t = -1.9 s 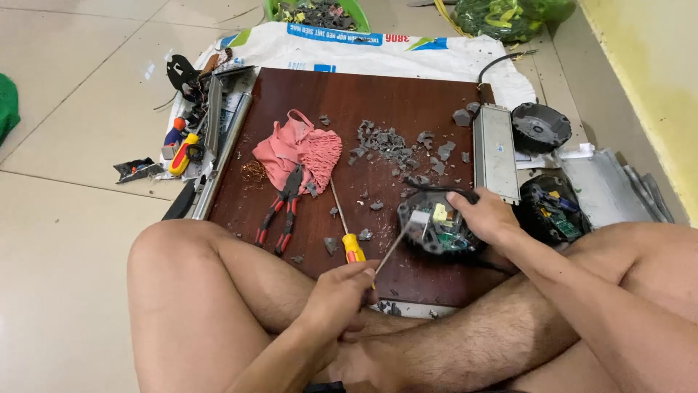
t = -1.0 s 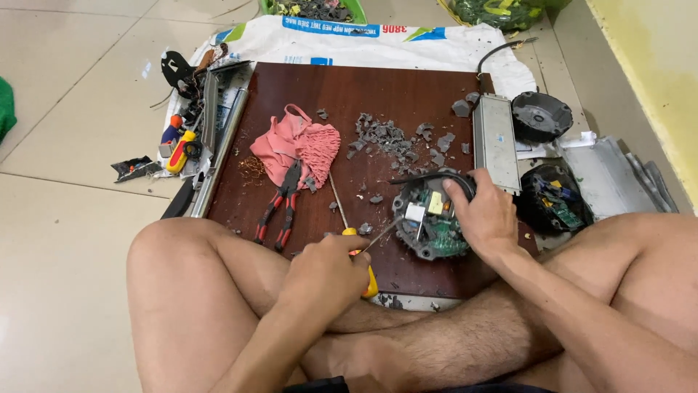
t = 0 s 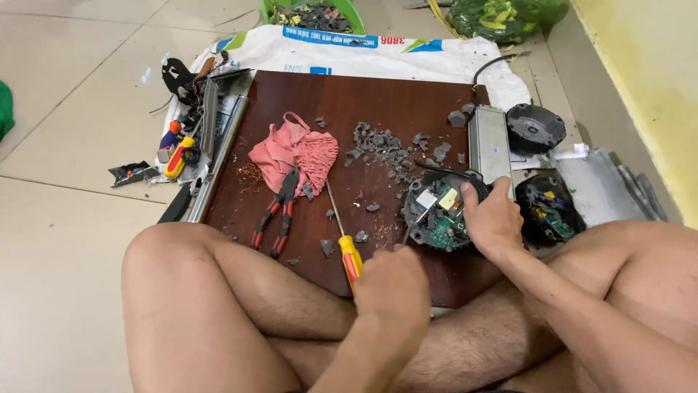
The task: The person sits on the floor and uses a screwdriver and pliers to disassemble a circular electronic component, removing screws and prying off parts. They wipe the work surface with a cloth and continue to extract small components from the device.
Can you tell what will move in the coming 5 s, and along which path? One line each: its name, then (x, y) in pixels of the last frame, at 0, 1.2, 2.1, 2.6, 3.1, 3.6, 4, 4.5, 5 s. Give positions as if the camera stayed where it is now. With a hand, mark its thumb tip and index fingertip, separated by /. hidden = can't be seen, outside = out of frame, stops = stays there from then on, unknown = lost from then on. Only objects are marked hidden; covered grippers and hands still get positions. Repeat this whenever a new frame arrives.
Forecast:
round black housing with circuit board and cable: (445, 212) (441, 239) (456, 231) (452, 232) (447, 237) (448, 238) (446, 239) (448, 242) (440, 244)
thin screwdriver with dark blue handle: (401, 249) (387, 256) (391, 255) (394, 255) (384, 255) (390, 251) (389, 252) (391, 244) (366, 237)
left hand: (405, 269)/(399, 266) (386, 275)/(383, 276) (410, 251)/(408, 246) (390, 281)/(390, 263) (376, 277)/(377, 274) (384, 281)/(385, 265) (379, 281)/(383, 255) (385, 273)/(385, 250) (359, 244)/(366, 236)
right hand: (465, 185)/(496, 187) (452, 209)/(467, 209) (459, 206)/(468, 188) (463, 205)/(477, 190) (458, 210)/(468, 193) (459, 211)/(469, 196) (457, 209)/(467, 193) (453, 215)/(465, 199) (442, 204)/(462, 186)

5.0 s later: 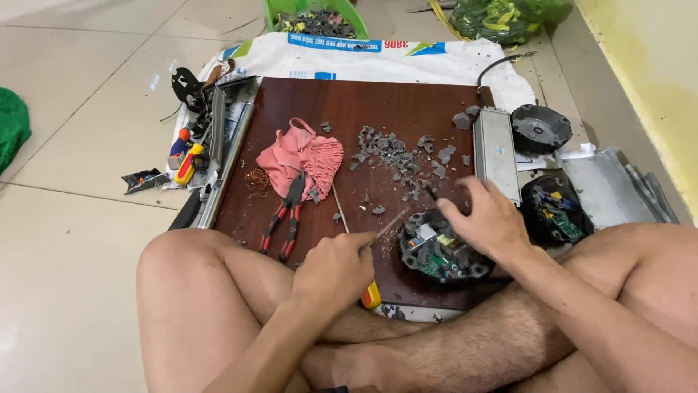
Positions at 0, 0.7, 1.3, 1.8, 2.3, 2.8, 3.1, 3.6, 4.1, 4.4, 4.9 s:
round black housing with circuit board and cable: (445, 247) (444, 246) (448, 243) (442, 239) (442, 225) (441, 221) (442, 220) (442, 219) (444, 216) (446, 217) (445, 237)
thin screwdriver with dark blue handle: (371, 240) (355, 246) (363, 260) (366, 249) (368, 238) (361, 237) (360, 239) (360, 242) (359, 247) (362, 248) (365, 245)
left hand: (363, 248)/(370, 239) (349, 254)/(351, 240) (357, 268)/(359, 256) (383, 259)/(383, 256) (356, 241)/(370, 234) (354, 241)/(361, 234) (353, 242)/(363, 235) (352, 248)/(361, 241) (350, 253)/(362, 244) (360, 250)/(369, 242) (365, 258)/(371, 236)
right hand: (446, 207)/(466, 189) (403, 228)/(414, 220) (442, 193)/(468, 171) (443, 215)/(458, 204) (454, 189)/(466, 190) (453, 186)/(464, 186) (453, 186)/(464, 187) (453, 183)/(463, 184) (451, 181)/(461, 179) (453, 180)/(462, 182) (441, 191)/(450, 183)

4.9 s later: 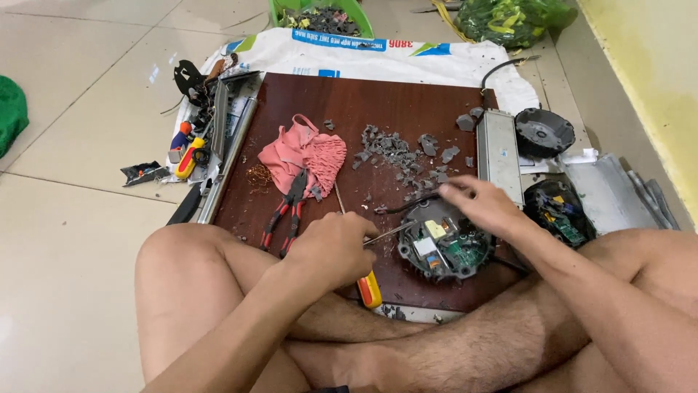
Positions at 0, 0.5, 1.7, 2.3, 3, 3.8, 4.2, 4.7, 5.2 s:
round black housing with circuit board and cable: (446, 237) (448, 221) (436, 217) (439, 233) (434, 228) (433, 229) (429, 226) stops
thin screwdriver with dark blue handle: (368, 242) (376, 248) (368, 250) (361, 245) (353, 241) (360, 248) (356, 253) (349, 258) (322, 232)
left hand: (367, 256)/(374, 234) (375, 258)/(379, 239) (368, 257)/(373, 240) (375, 236)/(374, 236) (346, 243)/(354, 238) (360, 247)/(365, 246) (348, 261)/(351, 253) (343, 262)/(348, 254) (323, 239)/(326, 253)
right hand: (444, 191)/(453, 184) (468, 214)/(492, 197) (473, 210)/(481, 196) (455, 199)/(461, 194) (450, 187)/(456, 194) (453, 185)/(460, 199) (460, 188)/(467, 198) (404, 255)/(405, 229) (452, 163)/(470, 146)

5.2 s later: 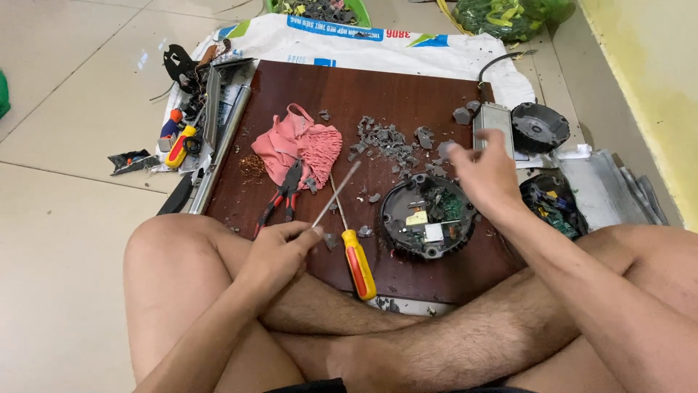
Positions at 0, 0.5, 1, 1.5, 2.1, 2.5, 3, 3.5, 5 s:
round black housing with circuit board and cable: (428, 216) (425, 223) (424, 220) (416, 213) (413, 220) (411, 217) (410, 223) (421, 153) (553, 172)
thin screwdriver with dark blue handle: (316, 224) (332, 238) hidden hidden (376, 235) (395, 261) (342, 232) (306, 212) (244, 164)
left hand: (318, 231)/(320, 245) (336, 248)/(341, 233) (363, 220)/(361, 211) (356, 221)/(351, 215) (344, 240)/(349, 236) (371, 267)/(363, 254) (352, 244)/(346, 236) (302, 224)/(310, 216) (295, 200)/(271, 181)
right hand: (449, 156)/(467, 139) (397, 180)/(407, 172) (448, 192)/(462, 188) (434, 173)/(438, 176) (436, 181)/(440, 185) (436, 184)/(440, 185) (420, 220)/(428, 205) (442, 160)/(459, 134) (559, 186)/(562, 184)

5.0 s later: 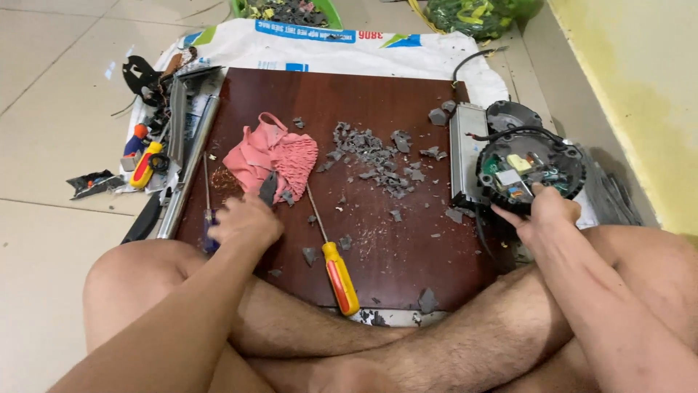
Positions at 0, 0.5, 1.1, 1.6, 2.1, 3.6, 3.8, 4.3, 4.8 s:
long screwdriver with yellow and red handle: (328, 246) (328, 246) (283, 216) (262, 211) stops
red and black pliers: (260, 203) (222, 189) (226, 200) stops
pink cloth: (272, 157) (272, 157) (277, 151) (284, 158) (284, 158) (389, 284) (391, 269) (437, 257) (366, 142)
tangle of copper wire: (222, 179) (222, 179) (222, 179) (209, 177) hidden (80, 164) stops
left hand: (272, 215)/(246, 196) (242, 202)/(215, 188) (288, 193)/(272, 197) (222, 199)/(210, 177) (208, 144)/(200, 124) (389, 337)/(398, 298) (394, 299)/(410, 278) (441, 297)/(453, 275) (362, 167)/(369, 148)

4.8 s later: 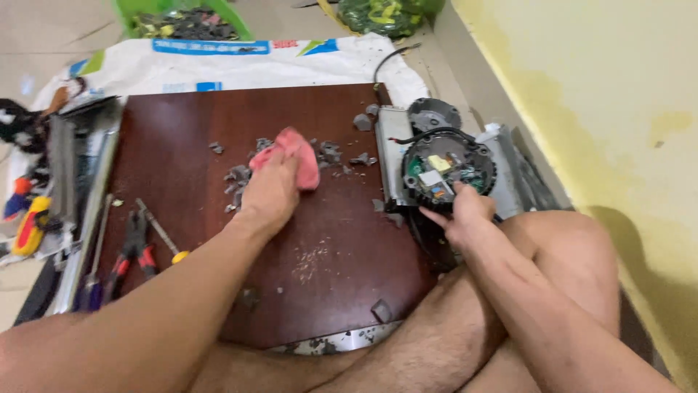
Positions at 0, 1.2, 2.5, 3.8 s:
pink cloth: (288, 160) (260, 237) (332, 199) (224, 140)
left hand: (289, 186)/(293, 166) (265, 256)/(259, 248) (367, 257)/(369, 239) (172, 147)/(167, 144)

